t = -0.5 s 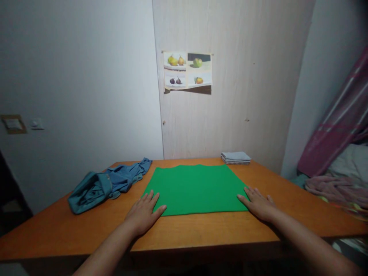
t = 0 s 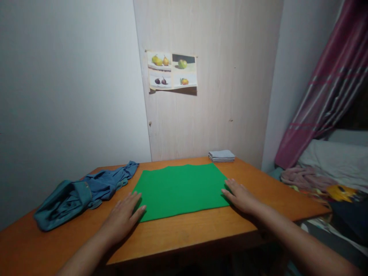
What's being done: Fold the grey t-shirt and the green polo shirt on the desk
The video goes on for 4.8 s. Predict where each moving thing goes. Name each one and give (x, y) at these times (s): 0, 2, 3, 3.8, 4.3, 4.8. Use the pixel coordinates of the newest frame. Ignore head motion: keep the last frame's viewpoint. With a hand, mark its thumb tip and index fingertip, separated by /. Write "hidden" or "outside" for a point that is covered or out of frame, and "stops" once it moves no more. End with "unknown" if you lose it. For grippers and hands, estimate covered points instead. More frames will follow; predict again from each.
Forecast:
green polo shirt: (181, 189) (181, 171) (179, 179) (186, 194) (185, 196) (185, 199)
right hand: (223, 192)/(226, 183) (227, 162)/(225, 161) (244, 130)/(243, 128) (214, 162)/(216, 162) (203, 173)/(205, 170) (204, 171)/(207, 167)

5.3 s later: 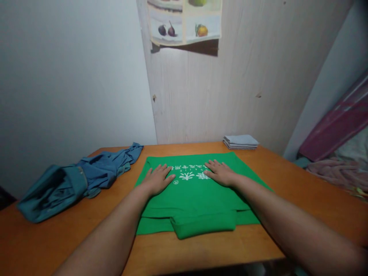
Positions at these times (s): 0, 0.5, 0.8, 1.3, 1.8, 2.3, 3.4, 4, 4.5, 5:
green polo shirt: (194, 188) (194, 188) (194, 188) (194, 188) (194, 188) (194, 188) (188, 191) (183, 194) (192, 186) (192, 186)
left hand: (175, 176)/(172, 169) (170, 175)/(165, 168) (167, 172)/(159, 166) (165, 170)/(159, 166) (165, 170)/(160, 166) (165, 168)/(158, 164) (160, 163)/(153, 160) (159, 162)/(151, 159) (163, 166)/(159, 166) (164, 170)/(159, 167)
right hand: (204, 173)/(205, 165) (205, 173)/(206, 165) (208, 172)/(211, 164) (205, 171)/(205, 164) (190, 165)/(191, 161) (182, 163)/(184, 160) (161, 164)/(162, 161) (152, 165)/(155, 162) (171, 162)/(172, 159) (200, 166)/(200, 165)

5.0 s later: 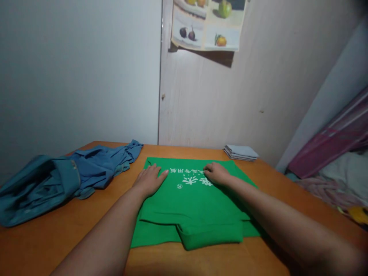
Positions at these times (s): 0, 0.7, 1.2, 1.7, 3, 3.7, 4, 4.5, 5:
green polo shirt: (194, 193) (194, 193) (194, 193) (194, 193) (197, 185) (198, 187) stops
left hand: (167, 173)/(160, 169) (166, 177)/(158, 168) (166, 176)/(159, 168) (184, 181)/(181, 177) (190, 232)/(187, 238) (191, 231)/(181, 241) (178, 231)/(175, 226) (186, 235)/(187, 231) (186, 226)/(183, 232)

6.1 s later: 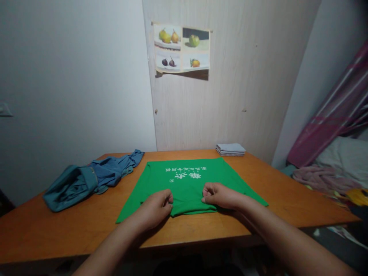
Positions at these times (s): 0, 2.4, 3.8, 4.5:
right hand: (203, 202)/(205, 199) (202, 214)/(191, 210) (200, 205)/(199, 191) (195, 180)/(197, 171)

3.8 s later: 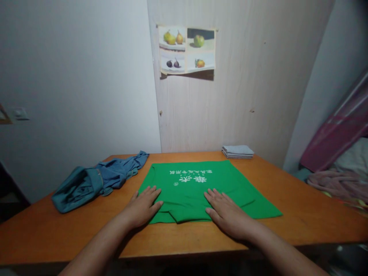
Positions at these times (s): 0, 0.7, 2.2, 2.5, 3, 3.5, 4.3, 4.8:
green polo shirt: (194, 186) (194, 186) (194, 187) (192, 183) (192, 191) (199, 200) (201, 207) (198, 207)
left hand: (162, 202)/(161, 191) (181, 183)/(178, 175) (159, 166)/(160, 166) (157, 161)/(157, 162) (149, 172)/(151, 172) (140, 199)/(146, 190) (139, 214)/(144, 204) (140, 225)/(142, 215)
right hand: (206, 211)/(204, 195) (200, 183)/(202, 174) (219, 164)/(217, 163) (223, 160)/(221, 158) (238, 172)/(233, 168) (253, 195)/(244, 182) (257, 210)/(248, 198) (260, 216)/(251, 205)

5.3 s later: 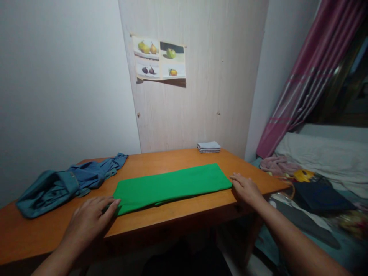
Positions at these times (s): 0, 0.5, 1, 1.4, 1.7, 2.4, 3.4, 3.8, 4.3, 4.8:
green polo shirt: (174, 186) (170, 179) stops
left hand: (119, 204)/(119, 203) (142, 181)/(141, 177) (144, 189)/(138, 181) (159, 182)/(155, 174) (189, 180)/(187, 171) (187, 182)/(186, 174) (177, 182)/(174, 175) (141, 187)/(140, 179) (121, 180)/(120, 183) (124, 185)/(112, 195)
right hand: (233, 181)/(228, 178) (203, 170)/(204, 167) (201, 174)/(206, 168) (201, 174)/(206, 168) (201, 174)/(206, 168) (184, 179)/(185, 172) (199, 177)/(203, 170) stops

